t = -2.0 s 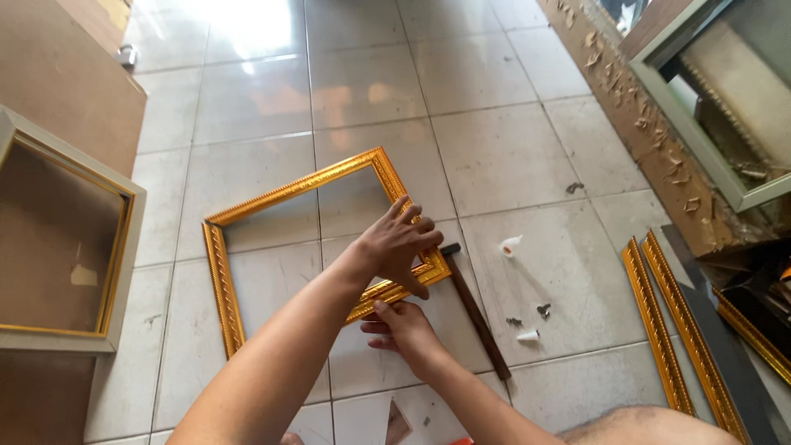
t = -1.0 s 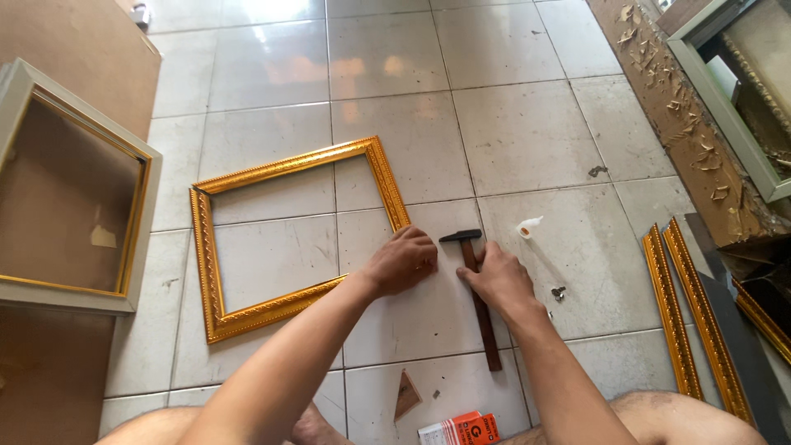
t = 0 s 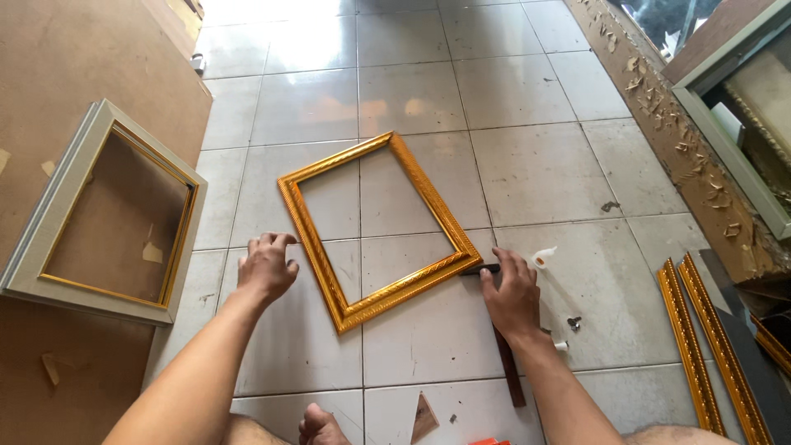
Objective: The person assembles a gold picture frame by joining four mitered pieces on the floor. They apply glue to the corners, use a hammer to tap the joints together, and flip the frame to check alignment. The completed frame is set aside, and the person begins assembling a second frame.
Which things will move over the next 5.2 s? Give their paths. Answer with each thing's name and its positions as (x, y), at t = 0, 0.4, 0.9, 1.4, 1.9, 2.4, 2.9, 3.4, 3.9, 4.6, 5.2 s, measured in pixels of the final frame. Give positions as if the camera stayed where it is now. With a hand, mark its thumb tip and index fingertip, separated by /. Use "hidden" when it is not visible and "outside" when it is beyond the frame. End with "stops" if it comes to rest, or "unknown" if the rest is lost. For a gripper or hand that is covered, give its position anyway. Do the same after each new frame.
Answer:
gold picture frame with dark back: (377, 231) (378, 223) (338, 239) (333, 240) (334, 252) (339, 185) (397, 144) (376, 208) (379, 210) (375, 213) (373, 212)
hammer with wooden handle: (503, 334) (485, 372) (474, 348) stops
left hand: (294, 266)/(296, 242) (347, 321)/(370, 291) (348, 239)/(336, 214) (436, 204)/(412, 161) (377, 195)/(395, 175) (346, 99)/(356, 76) (357, 182)/(371, 151) (409, 299)/(401, 273) (434, 296)/(427, 278) (442, 296)/(431, 279) (444, 296)/(432, 274)
right hand: (486, 273)/(493, 252) (465, 279)/(474, 275) (454, 281)/(456, 276) (438, 290)/(443, 284) (383, 245)/(435, 216) (400, 147)/(424, 118) (447, 147)/(430, 130) (446, 264)/(452, 255) (449, 267)/(456, 277) (447, 262)/(458, 283) (448, 266)/(460, 286)

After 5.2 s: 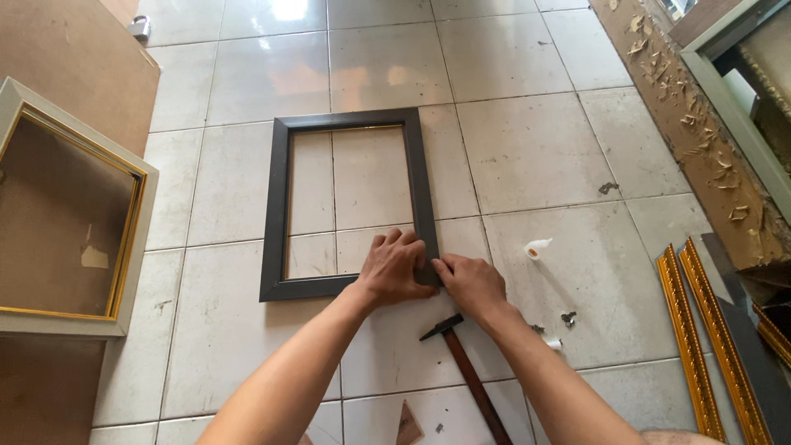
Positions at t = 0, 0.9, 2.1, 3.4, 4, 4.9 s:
small white glue bottle: (536, 248) (536, 248) (536, 248) (536, 248) (536, 248) (456, 287)
left hand: (432, 293)/(418, 268) (438, 291)/(443, 260) (436, 292)/(441, 264) stops
right hand: (435, 259)/(449, 280) (432, 270)/(449, 288) (439, 281)/(441, 295) (462, 277)/(460, 282) (462, 288)/(462, 290) (448, 296)/(459, 292)

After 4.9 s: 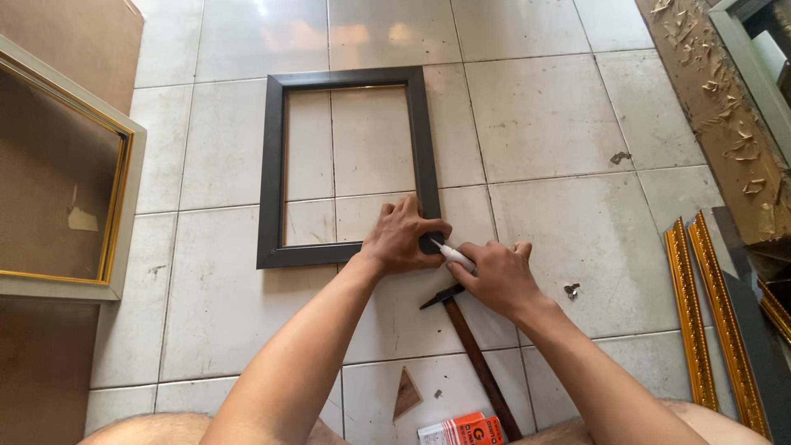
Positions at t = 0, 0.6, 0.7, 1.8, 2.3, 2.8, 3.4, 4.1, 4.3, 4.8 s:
small white glue bottle: (457, 257) (458, 255) (458, 254) (473, 264) (528, 210) stops
left hand: (443, 263)/(445, 237) (443, 263)/(446, 238) (442, 264)/(445, 238) (444, 262)/(447, 236) (443, 263)/(446, 239) (443, 262)/(447, 237) (442, 263)/(445, 237) (444, 262)/(445, 244) (448, 255)/(446, 255) (377, 267)/(375, 239)
right hand: (450, 265)/(461, 262) (449, 258)/(456, 263) (449, 257)/(457, 264) (465, 267)/(475, 279) (515, 217)/(525, 209) (457, 264)/(443, 245) (474, 258)/(455, 253) (474, 246)/(477, 268) (476, 245)/(478, 266) (450, 248)/(448, 260)

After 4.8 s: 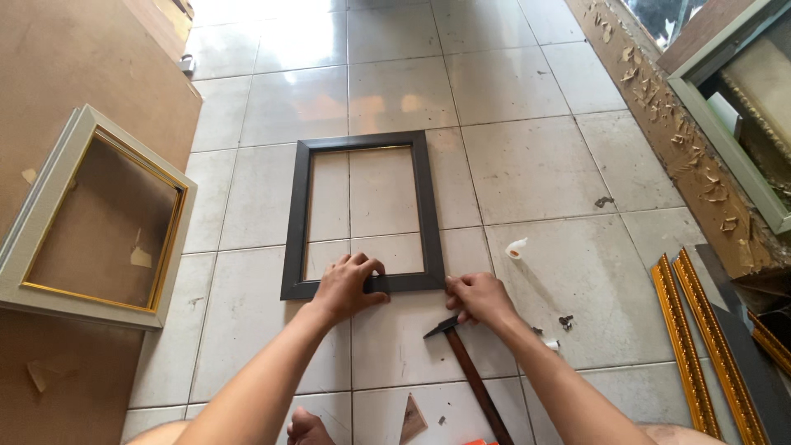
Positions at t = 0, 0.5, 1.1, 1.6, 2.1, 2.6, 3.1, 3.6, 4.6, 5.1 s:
gold picture frame with dark back: (363, 214) (363, 195) (352, 183) (398, 197) (410, 201) (410, 203) (330, 170) (354, 214) (384, 182) (381, 177)
left hand: (383, 299)/(382, 274) (389, 259)/(384, 240) (327, 234)/(343, 233) (388, 264)/(407, 266) (315, 246)/(328, 255) (345, 259)/(349, 252) (321, 156)/(333, 158) (418, 204)/(421, 232) (398, 276)/(406, 249) (413, 290)/(416, 266)
right hand: (447, 280)/(447, 293) (473, 258)/(464, 266) (455, 237)/(421, 237) (478, 255)/(465, 255) (486, 258)/(482, 258) (487, 251)/(480, 253) (435, 258)/(420, 299) (423, 266)/(416, 269) (529, 330)/(528, 322) (479, 297)/(474, 300)

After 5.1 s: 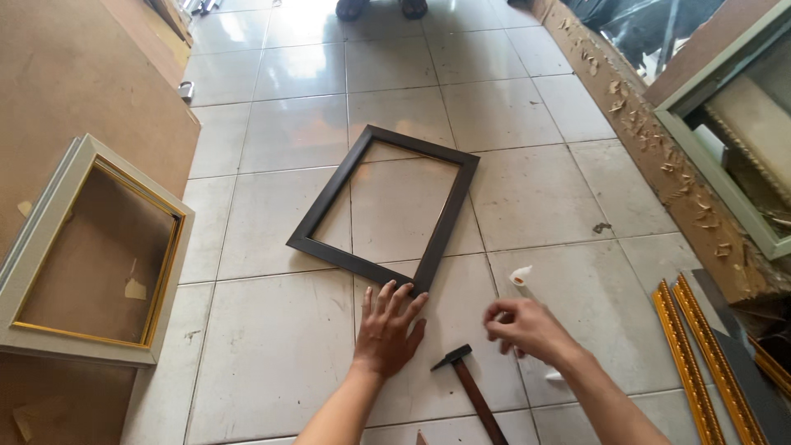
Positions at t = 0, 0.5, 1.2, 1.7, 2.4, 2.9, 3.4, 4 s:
hammer with wooden handle: (476, 394) (476, 394) (476, 394) (476, 394) (455, 293) (442, 302) (442, 300) (437, 308)
left hand: (422, 321)/(424, 297) (422, 314)/(410, 276) stops
right hand: (491, 328)/(485, 331) (417, 256)/(413, 255) (411, 264)/(398, 235) (414, 262)/(411, 225) (441, 285)/(440, 250) (438, 314)/(426, 277) (439, 307)/(427, 268) (436, 316)/(420, 278)

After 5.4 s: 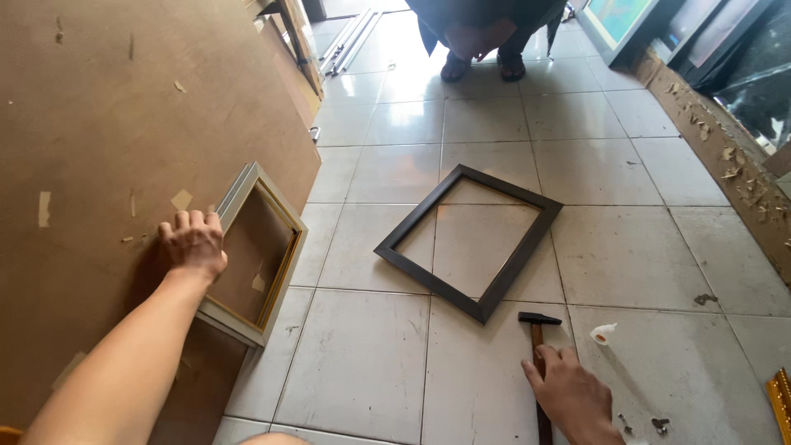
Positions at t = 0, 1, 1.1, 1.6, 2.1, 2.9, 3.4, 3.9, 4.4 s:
gold picture frame with dark back: (471, 239) (471, 239) (471, 239) (471, 233) (476, 199) (385, 239) (292, 252) (321, 221) (434, 238)
hammer with wooden handle: (541, 371) (548, 340) (550, 339) (556, 340) (566, 346) (543, 333) stops
cream inner frame with gold trim: (247, 256) (465, 232) (469, 234) (468, 230) (479, 201) (388, 235) (297, 248) (325, 219) (291, 224)
left hand: (217, 248)/(206, 220) (510, 251)/(503, 247) (511, 258)/(500, 247) (529, 282)/(498, 241) (451, 205)/(451, 213) (338, 234)/(341, 238) (280, 254)/(280, 258) (336, 234)/(337, 248) (325, 254)/(311, 219)
right hand: (525, 362)/(538, 356) (498, 353)/(503, 360) (496, 350)/(499, 356) (497, 352)/(500, 359) (538, 309)/(531, 302) (471, 279)/(462, 283) (353, 282)/(331, 271) (328, 316)/(343, 276) (496, 300)/(483, 284)

